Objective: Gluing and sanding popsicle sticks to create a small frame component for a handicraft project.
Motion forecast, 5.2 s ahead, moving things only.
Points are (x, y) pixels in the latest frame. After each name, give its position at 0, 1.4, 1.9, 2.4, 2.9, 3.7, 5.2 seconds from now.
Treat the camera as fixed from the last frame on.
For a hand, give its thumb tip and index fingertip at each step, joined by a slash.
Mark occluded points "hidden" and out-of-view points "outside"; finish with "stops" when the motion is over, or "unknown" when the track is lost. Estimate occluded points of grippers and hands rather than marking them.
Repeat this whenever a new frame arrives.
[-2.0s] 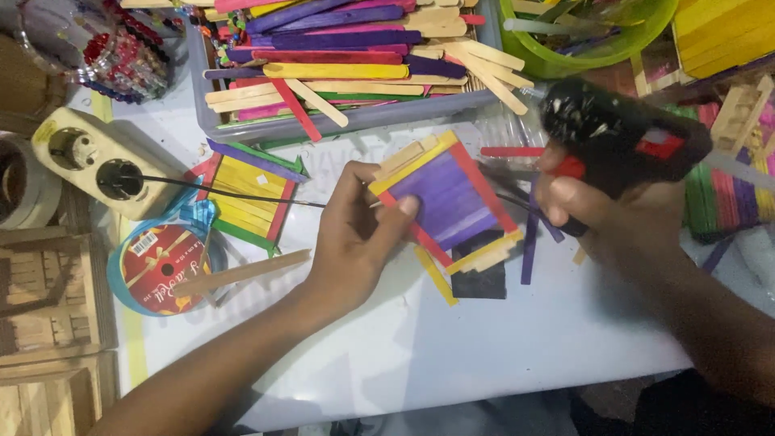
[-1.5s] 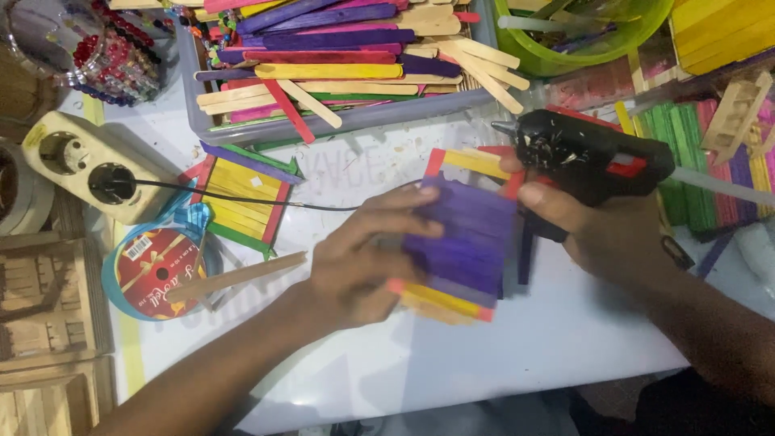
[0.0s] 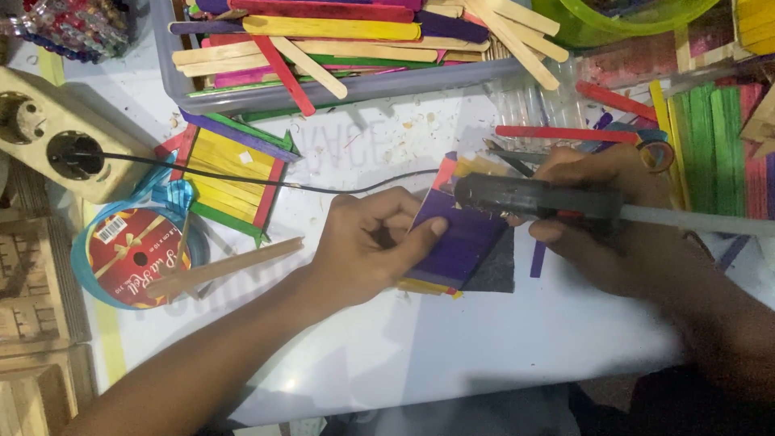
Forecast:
black hot glue gun: (539, 200) (537, 201) (516, 221) (607, 174) (567, 182) (568, 185) (505, 232)
purple popsicle-stick panel with red and yellow frame: (455, 233) (455, 232) (451, 236) (427, 202) (419, 199) (417, 200) (342, 153)
left hand: (439, 223)/(426, 242) (439, 222)/(420, 242) (439, 222)/(419, 245) (402, 192)/(388, 216) (397, 194)/(371, 222) (395, 198)/(379, 217) (296, 155)/(304, 160)
right hand: (541, 234)/(557, 184) (536, 234)/(552, 177) (503, 251)/(533, 196) (590, 196)/(561, 199) (548, 208)/(539, 212) (543, 212)/(561, 228) (518, 249)/(521, 223)

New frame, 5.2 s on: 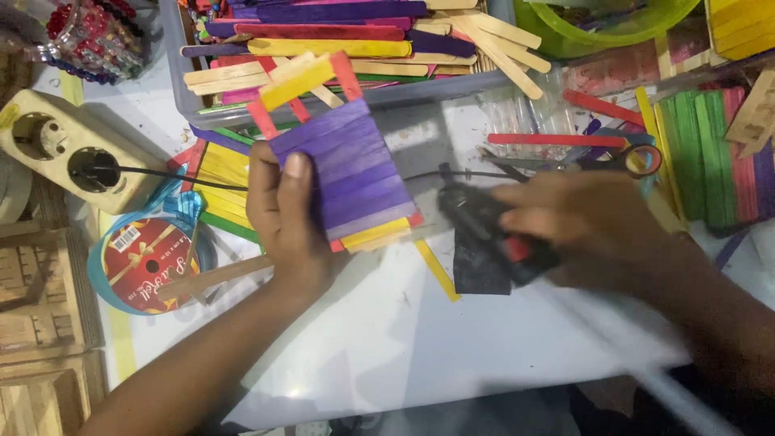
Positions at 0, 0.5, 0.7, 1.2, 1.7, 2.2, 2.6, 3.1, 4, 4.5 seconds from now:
black hot glue gun: (496, 233) (490, 250) stops
purple popsicle-stick panel with red and yellow frame: (339, 160) (352, 169) (358, 173) (367, 178) (378, 187) (434, 228) stops
purple popsicle stick: (537, 223) (537, 223) (537, 223) (537, 223) (534, 216) (532, 209) (458, 218) (476, 198) (467, 195) (463, 198)
left hand: (296, 162)/(304, 167) (310, 170)/(318, 170) (321, 172)/(328, 179) (332, 178)/(334, 187) (345, 188)/(350, 194) (403, 219)/(397, 228) (397, 219)/(396, 220) (398, 208)/(391, 224) (400, 216)/(384, 233) (396, 214)/(393, 213)
right hand: (510, 249)/(510, 224) (572, 201)/(544, 199) (572, 224)/(529, 210) (571, 202)/(547, 207) (644, 190)/(615, 178) (596, 221)/(585, 225) (535, 226)/(540, 207) (556, 210)/(539, 199) (543, 219)/(554, 213) (550, 226)/(549, 211)

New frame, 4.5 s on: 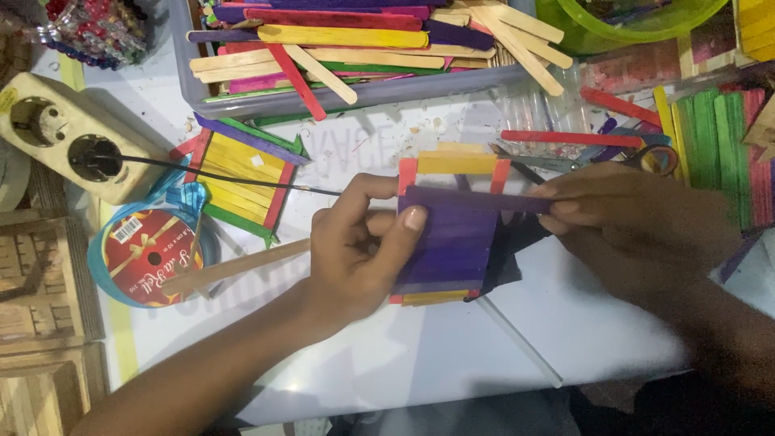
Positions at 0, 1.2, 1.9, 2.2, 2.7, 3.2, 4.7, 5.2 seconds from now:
purple popsicle-stick panel with red and yellow frame: (447, 228) (449, 237) (448, 238) (448, 239) (465, 254) (476, 251) (467, 255) (468, 249)
purple popsicle stick: (484, 200) (478, 206) (477, 205) (477, 206) (490, 230) (501, 227) stops
left hand: (412, 214)/(407, 213) (396, 210)/(397, 230) (394, 208)/(394, 231) (395, 211)/(395, 232) (414, 237)/(418, 240) (414, 226)/(422, 234) (426, 220)/(415, 231) (423, 215)/(417, 229)
right hand: (564, 229)/(566, 213) (554, 228)/(542, 222) (535, 222)/(534, 218) (534, 229)/(542, 220) (532, 229)/(530, 203) (530, 227)/(528, 222) (523, 234)/(526, 231) (532, 226)/(528, 224)

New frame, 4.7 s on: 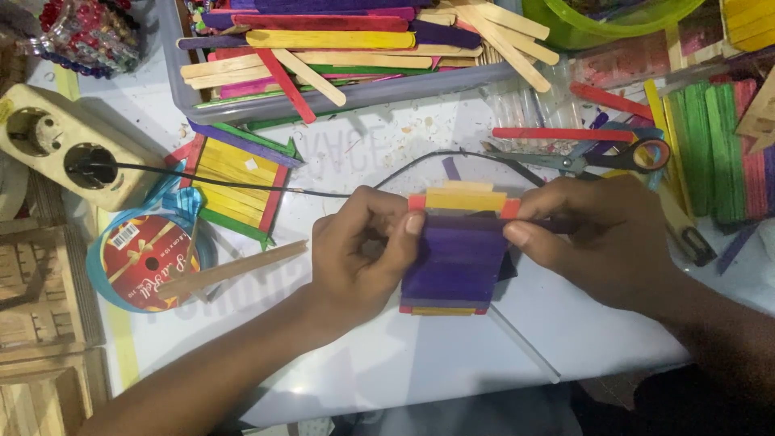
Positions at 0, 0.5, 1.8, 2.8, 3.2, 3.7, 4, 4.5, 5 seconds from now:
purple popsicle-stick panel with red and yellow frame: (457, 252) (457, 246) (465, 241) (468, 251) (465, 252) (469, 255) (471, 245) (458, 246) (461, 246)
left hand: (413, 218)/(404, 230) (410, 214)/(405, 227) (403, 214)/(415, 220) (417, 219)/(430, 226) (417, 220)/(426, 232) (420, 233)/(421, 238) (433, 241)/(445, 224) (430, 216)/(424, 242) (407, 216)/(401, 246)
right hand: (513, 230)/(515, 227) (520, 222)/(517, 220) (520, 219)/(524, 211) (525, 225)/(528, 220) (524, 226)/(528, 225) (525, 227)/(529, 220) (528, 222)/(533, 216) (522, 219)/(518, 218) (529, 214)/(524, 213)

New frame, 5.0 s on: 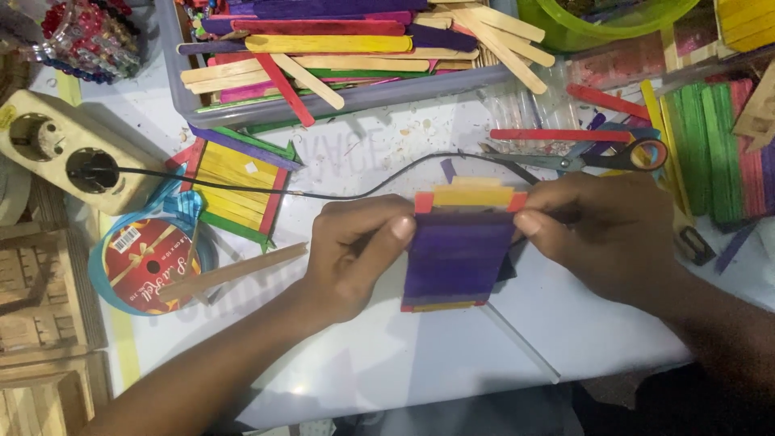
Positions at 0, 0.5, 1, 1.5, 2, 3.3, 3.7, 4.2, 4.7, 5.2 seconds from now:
purple popsicle-stick panel with red and yellow frame: (459, 247) (461, 257) (458, 264) (459, 260) (456, 265) (444, 223) (438, 226) (439, 224) (444, 232) (442, 233)
left hand: (404, 217)/(399, 248) (411, 226)/(428, 230) (414, 233)/(415, 245) (409, 228)/(430, 233) (414, 232)/(412, 246) (404, 201)/(410, 175) (406, 202)/(413, 176) (404, 205)/(413, 177) (406, 213)/(421, 187) (407, 215)/(418, 190)
right hand: (526, 214)/(521, 214) (520, 219)/(518, 216) (519, 227)/(519, 228) (518, 220)/(517, 219) (517, 229)/(518, 232) (517, 218)/(510, 216) (512, 223)/(512, 224) (508, 222)/(511, 222) (498, 240)/(501, 235) (497, 238)/(497, 240)

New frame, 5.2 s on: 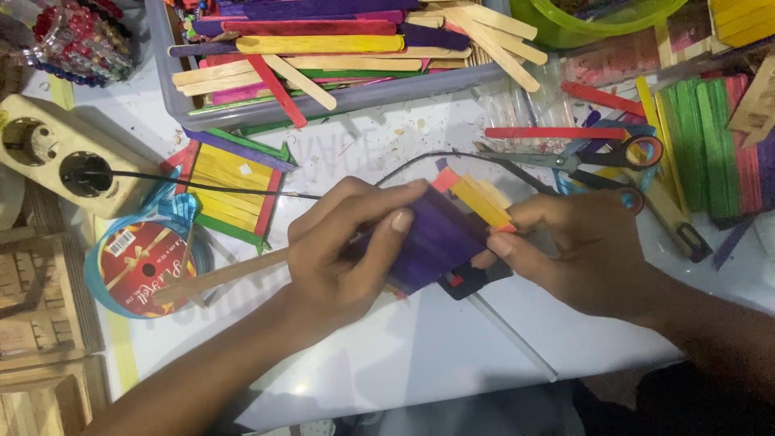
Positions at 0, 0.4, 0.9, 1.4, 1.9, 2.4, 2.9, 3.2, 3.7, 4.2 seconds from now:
purple popsicle-stick panel with red and yellow frame: (436, 233) (439, 230) (436, 226) (433, 232) (433, 230) (443, 227) (465, 186) (465, 192) (463, 224) (436, 201)
purple popsicle stick: (472, 226) (477, 223) (470, 221) (468, 226) (468, 224) (482, 223) (527, 182) (529, 195) (538, 231) (541, 200)
left hand: (399, 215)/(410, 190) (408, 224)/(407, 201) (401, 216)/(400, 189) (395, 214)/(400, 193) (395, 211)/(401, 186) (415, 240)/(417, 214) (412, 212)/(404, 223) (426, 233)/(403, 210) (431, 243)/(422, 181) (425, 241)/(406, 170)
right hand: (491, 237)/(491, 239) (498, 233)/(504, 219) (485, 244)/(501, 226) (486, 245)/(496, 236) (487, 247)/(494, 237) (502, 235)/(521, 211) (533, 208)/(552, 204) (527, 214)/(529, 200) (545, 195)/(545, 216) (502, 228)/(513, 211)

